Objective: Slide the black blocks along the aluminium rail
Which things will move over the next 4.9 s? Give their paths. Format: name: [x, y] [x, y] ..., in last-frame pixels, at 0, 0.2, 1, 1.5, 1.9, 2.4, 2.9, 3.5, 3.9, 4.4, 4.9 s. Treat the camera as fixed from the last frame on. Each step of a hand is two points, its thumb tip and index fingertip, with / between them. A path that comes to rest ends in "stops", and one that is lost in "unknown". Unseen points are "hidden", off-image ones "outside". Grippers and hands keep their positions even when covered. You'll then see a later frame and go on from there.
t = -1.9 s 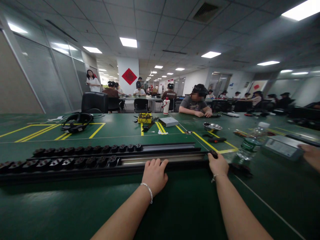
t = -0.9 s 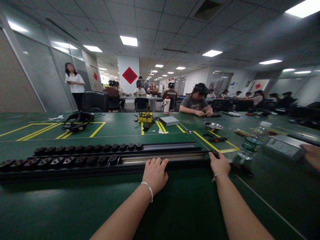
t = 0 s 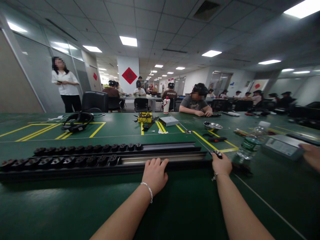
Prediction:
black rail end cap: [217, 155] [218, 156] [220, 158] [221, 159] [229, 166] [234, 166] [242, 178] stops
left hand: [166, 173]/[169, 161] [166, 173]/[169, 161] [165, 173]/[169, 161] [166, 173]/[169, 160] [165, 173]/[169, 160] [164, 173]/[167, 159] [121, 173]/[118, 157] [126, 175]/[120, 158] [122, 178]/[120, 160] [120, 178]/[121, 160] [119, 179]/[121, 160]

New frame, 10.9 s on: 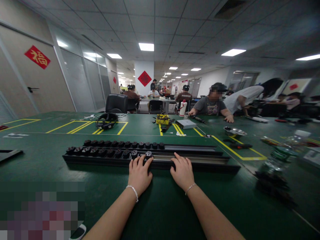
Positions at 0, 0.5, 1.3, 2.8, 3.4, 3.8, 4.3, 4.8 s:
round black socket block: [149, 154] [150, 154] [151, 155] [153, 155] [153, 155] [154, 155] stops

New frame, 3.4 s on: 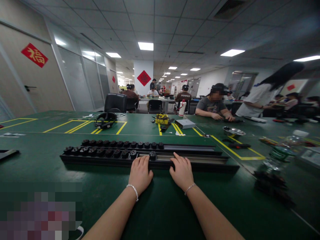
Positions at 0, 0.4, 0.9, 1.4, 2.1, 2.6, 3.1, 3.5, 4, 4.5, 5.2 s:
round black socket block: [153, 155] [154, 155] [155, 155] [156, 155] [157, 155] [158, 155] [158, 156] [159, 156] stops
left hand: [149, 170]/[149, 157] [150, 169]/[149, 156] [150, 170]/[151, 157] [150, 170]/[152, 157] [150, 170]/[152, 157] [150, 171]/[153, 157] [154, 172]/[155, 158] [153, 172]/[156, 158] stops

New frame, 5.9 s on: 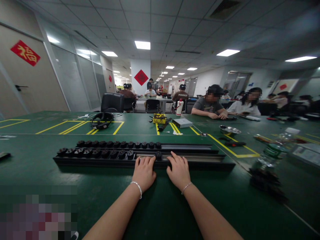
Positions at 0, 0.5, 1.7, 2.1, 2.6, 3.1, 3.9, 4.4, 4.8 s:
right hand: [170, 166]/[167, 159] [168, 167]/[165, 158] [169, 167]/[165, 157] [169, 166]/[165, 158] [169, 166]/[165, 158] [169, 167]/[165, 158] [169, 167]/[166, 157] [167, 169]/[160, 155] [167, 169]/[160, 156]

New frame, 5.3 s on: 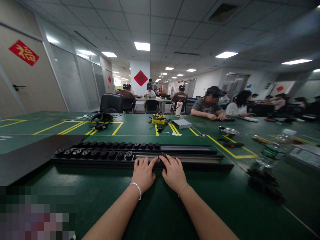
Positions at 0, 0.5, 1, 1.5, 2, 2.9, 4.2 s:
left hand: [152, 172]/[157, 158] [153, 171]/[156, 159] [155, 163]/[156, 160] [159, 162]/[155, 166] [156, 164]/[158, 162] stops
right hand: [166, 169]/[160, 157] [165, 168]/[161, 157] [162, 159]/[165, 152] [164, 157]/[164, 154] [166, 158]/[167, 152] stops

